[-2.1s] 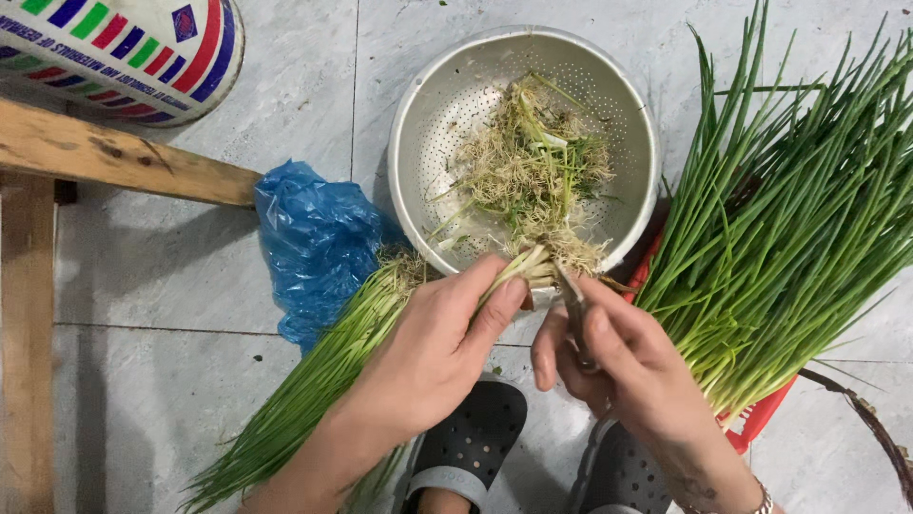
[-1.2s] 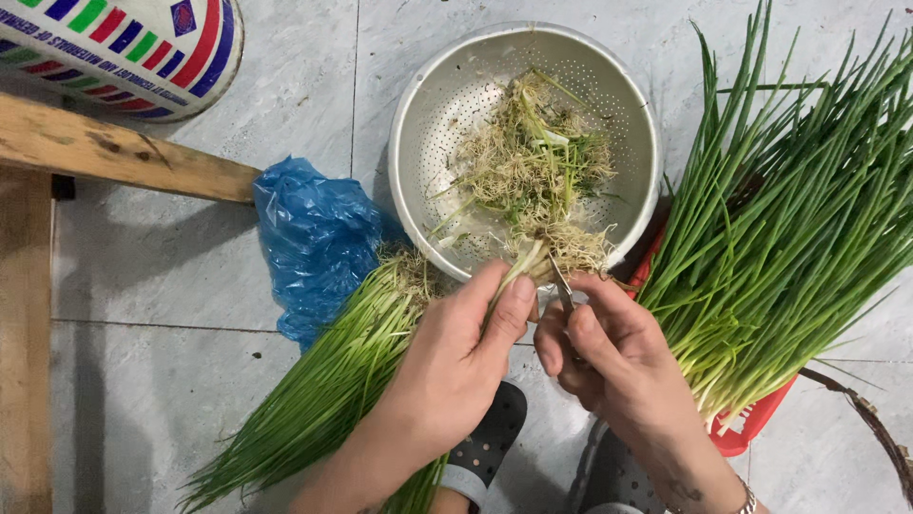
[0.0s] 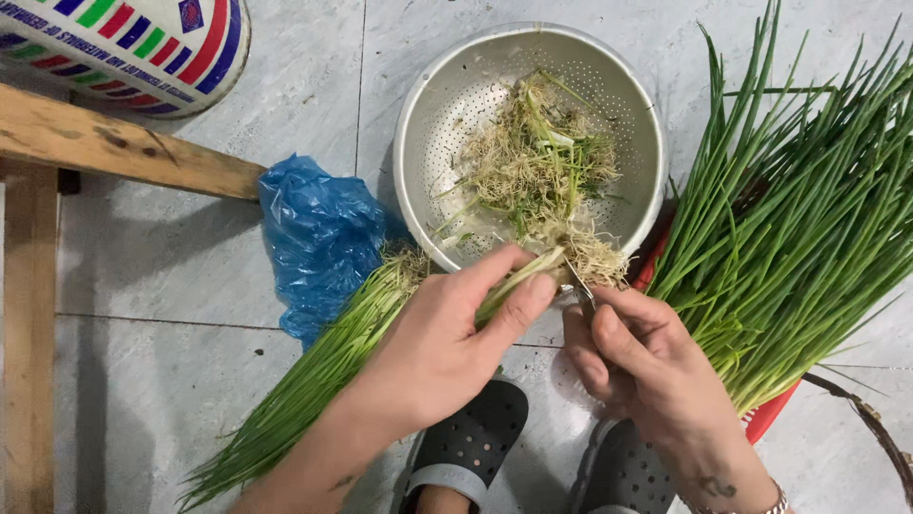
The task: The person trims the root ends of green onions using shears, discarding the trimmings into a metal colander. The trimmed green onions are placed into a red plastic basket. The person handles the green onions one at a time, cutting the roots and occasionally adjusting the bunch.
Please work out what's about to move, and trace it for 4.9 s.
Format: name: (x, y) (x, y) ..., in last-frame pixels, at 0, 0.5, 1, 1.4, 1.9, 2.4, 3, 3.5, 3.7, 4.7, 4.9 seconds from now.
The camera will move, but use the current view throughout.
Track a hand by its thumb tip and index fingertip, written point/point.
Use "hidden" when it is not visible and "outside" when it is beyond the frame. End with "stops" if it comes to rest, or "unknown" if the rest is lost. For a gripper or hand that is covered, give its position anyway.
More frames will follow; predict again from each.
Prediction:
small metal shears: (583, 294) (580, 297) (580, 313) (580, 311) (576, 300) (568, 285) (558, 281) (560, 291) stops
small bunch of green onions: (488, 306) (490, 308) (490, 316) (485, 324) (478, 330) (442, 353) (432, 356) (434, 356) (434, 356) (433, 360) (431, 365)
left hand: (547, 285)/(528, 298) (549, 290)/(539, 320) (546, 302)/(566, 288) (538, 285)/(506, 329) (545, 292)/(512, 326) (540, 277)/(505, 316) (525, 267)/(514, 305) (525, 272)/(523, 317) (526, 271)/(526, 310) (534, 283)/(550, 323) (534, 282)/(523, 321)
right hand: (606, 319)/(582, 295) (595, 314)/(566, 326) (598, 334)/(578, 354) (596, 332)/(604, 364) (595, 317)/(560, 306) (585, 285)/(547, 281) (573, 282)/(554, 327) (576, 299)/(530, 337) (576, 293)/(537, 342) (578, 305)/(558, 347) (570, 305)/(572, 350)

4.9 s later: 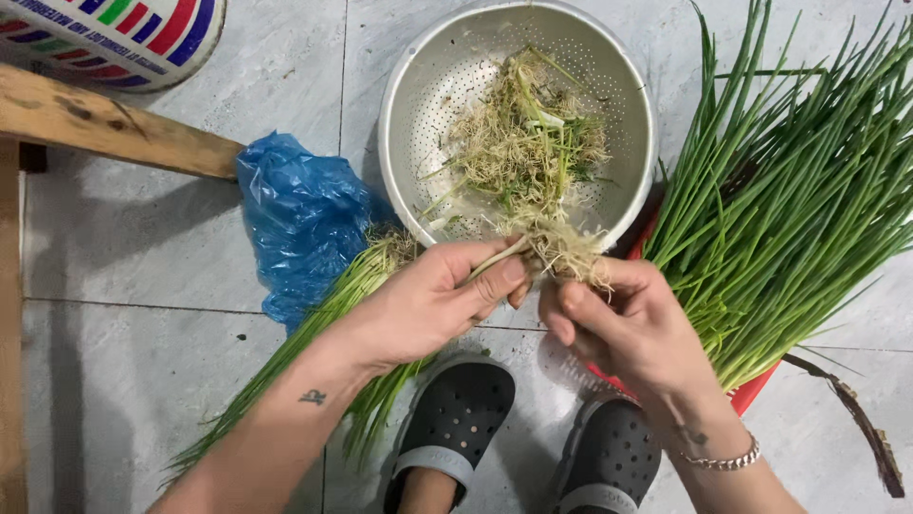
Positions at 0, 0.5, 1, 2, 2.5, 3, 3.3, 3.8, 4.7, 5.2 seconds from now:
small metal shears: (554, 278) (551, 262) (548, 268) (564, 204) (571, 180) (582, 213) (629, 197) (625, 196) outside outside
small bunch of green onions: (417, 350) (413, 346) (410, 345) (388, 328) (384, 314) (409, 327) (431, 327) (486, 279) outside outside
left hand: (523, 265)/(511, 305) (514, 255)/(521, 302) (516, 264)/(498, 310) (473, 233)/(490, 279) (431, 196)/(478, 239) (434, 200)/(510, 273) (460, 255)/(511, 305) (512, 281)/(508, 315) (168, 7)/outside (405, 34)/outside
right hand: (560, 288)/(561, 334) (573, 282)/(524, 278) (571, 288)/(513, 243) (613, 166)/(613, 227) (553, 199)/(538, 195) (520, 260)/(516, 249) (553, 233)/(549, 229) (548, 230)/(552, 240) outside outside

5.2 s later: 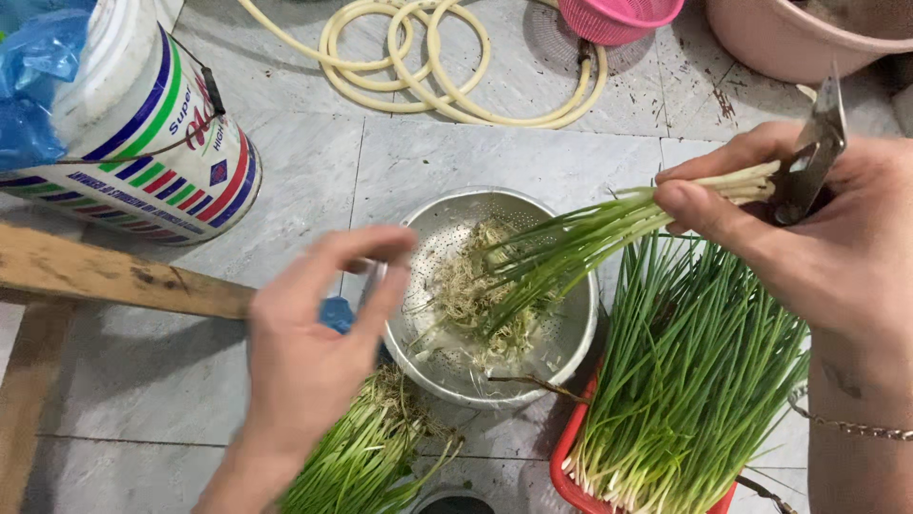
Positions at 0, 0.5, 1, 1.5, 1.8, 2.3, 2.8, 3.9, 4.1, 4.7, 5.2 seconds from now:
small metal shears: (813, 150) (813, 168) (780, 171) (843, 150) (827, 148) (794, 131) (773, 146) (566, 227) (549, 250) (632, 209) (705, 167)
small bunch of green onions: (613, 226) (592, 241) (582, 244) (605, 219) (601, 219) (579, 219) (574, 215) (457, 282) (449, 283) (438, 333) (419, 372)
left hand: (408, 276)/(409, 238) (530, 307)/(523, 283) (539, 306)/(525, 266) (439, 334)/(443, 312) (472, 280)/(479, 257) (492, 278)/(505, 257) (426, 273)/(432, 271) (473, 262)/(496, 231) (472, 269)/(498, 237) (447, 278)/(481, 297) (436, 309)/(470, 357)
right hand: (653, 190)/(670, 178) (643, 196)/(657, 186) (625, 201)/(643, 198) (670, 162)/(688, 163) (653, 164)/(676, 161) (625, 165)/(646, 160) (617, 161)/(642, 160) (504, 274)/(510, 273) (489, 299)/(495, 297) (561, 247)/(555, 244) (616, 185)/(624, 202)

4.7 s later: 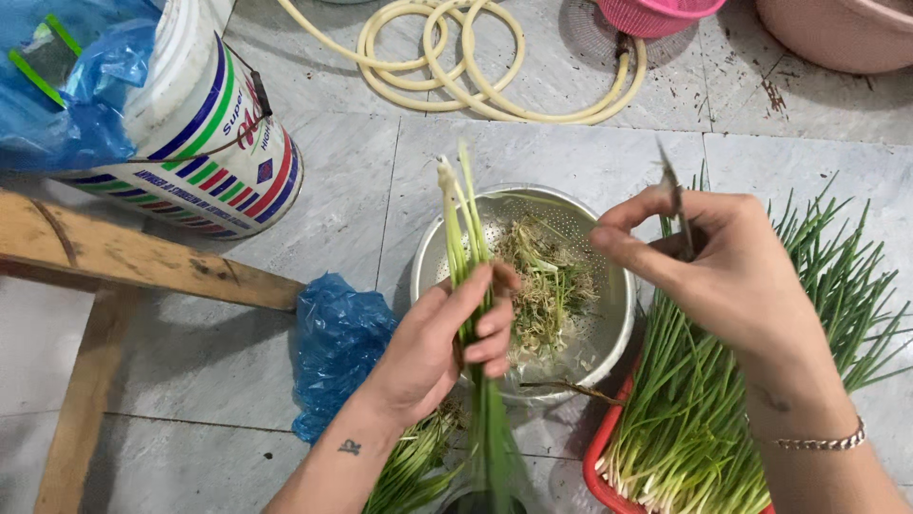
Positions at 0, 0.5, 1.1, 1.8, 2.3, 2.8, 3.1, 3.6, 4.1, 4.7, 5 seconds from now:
small metal shears: (678, 207) (757, 164) (766, 163) (608, 274) (575, 333) (605, 318) (558, 353) (630, 314) (596, 335) (659, 309) (641, 335)
small bunch of green onions: (478, 328) (458, 366) (426, 381) (426, 390) (434, 409) (431, 419) (433, 421) (416, 417) stops
left hand: (488, 275)/(521, 294) (475, 305)/(508, 353) (461, 345)/(468, 381) (470, 371)/(476, 390) (483, 393)/(477, 420) (480, 402)/(472, 438) (489, 410)/(480, 441) (453, 408)/(454, 429) (458, 411)/(464, 405) (449, 416)/(446, 415) (444, 418)/(448, 405)
right hand: (602, 246)/(595, 243) (660, 183)/(669, 200) (671, 180)/(679, 189) (554, 289)/(546, 292) (518, 371)/(515, 375) (551, 350)/(542, 308) (526, 391)/(532, 361) (581, 328)/(573, 332) (547, 369)/(540, 348) (593, 322)/(590, 322) (580, 342)/(564, 338)

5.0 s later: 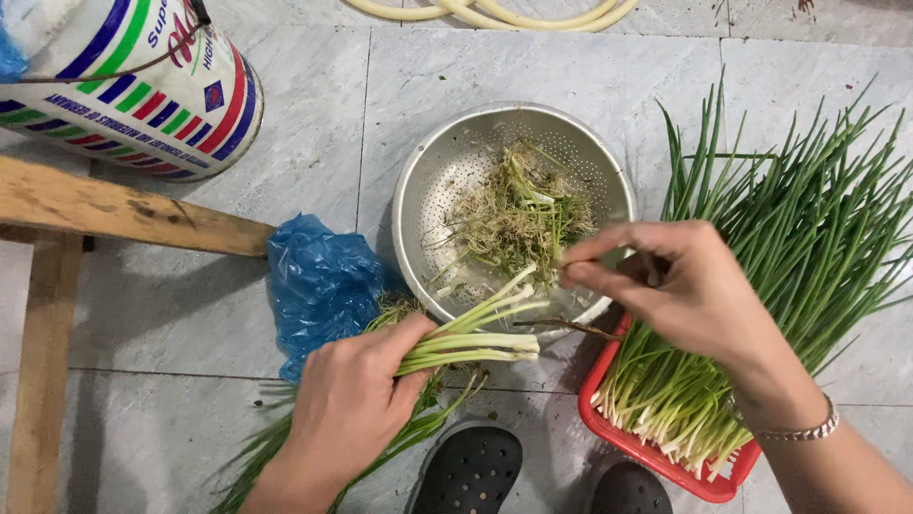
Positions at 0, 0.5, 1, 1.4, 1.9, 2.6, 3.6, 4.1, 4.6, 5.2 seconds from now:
small metal shears: (649, 266) (635, 251) (553, 316) (591, 296) (688, 232) (573, 334) (665, 292) (653, 258) (580, 310) (606, 295)
small bunch of green onions: (402, 360) (393, 367) (401, 375) (397, 373) (369, 374) (383, 364) (382, 361) (425, 394) (423, 368) (399, 365)
left hand: (430, 364)/(433, 350) (455, 357)/(430, 348) (470, 360)/(466, 350) (456, 357)/(441, 361) (398, 374)/(407, 341) (426, 370)/(432, 322) (427, 364)/(420, 330) (484, 371)/(473, 412) (458, 371)/(445, 334) (441, 369)/(433, 329)
right hand: (579, 277)/(561, 273) (575, 267)/(553, 251) (534, 345)/(539, 331) (554, 320)/(559, 320) (604, 249)/(616, 266) (518, 346)/(515, 331) (598, 304)/(599, 300) (600, 263)/(600, 269) (511, 341)/(512, 355) (535, 337)/(540, 354)

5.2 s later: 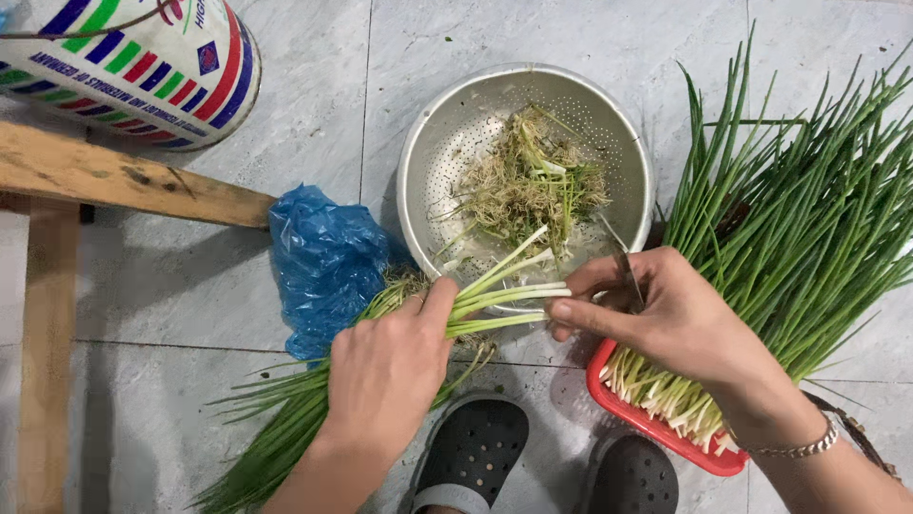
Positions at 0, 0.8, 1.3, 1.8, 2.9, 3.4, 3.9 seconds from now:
small metal shears: (625, 267) (636, 264) (663, 266) (634, 213) (726, 144) (553, 267) (776, 133)
small bunch of green onions: (407, 340) (395, 338) (413, 345) (441, 376) (460, 392) (456, 401) (443, 369)
left hand: (450, 344)/(441, 303) (428, 338)/(426, 304) (462, 335)/(456, 322) (492, 335)/(483, 390) (505, 339)/(514, 398) (515, 349)/(506, 420) (489, 327)/(491, 383)
right hand: (549, 311)/(554, 328) (572, 292)/(550, 266) (592, 285)/(584, 282) (604, 246)/(589, 209) (609, 195)/(614, 194) (530, 306)/(530, 291) (698, 145)/(693, 179)

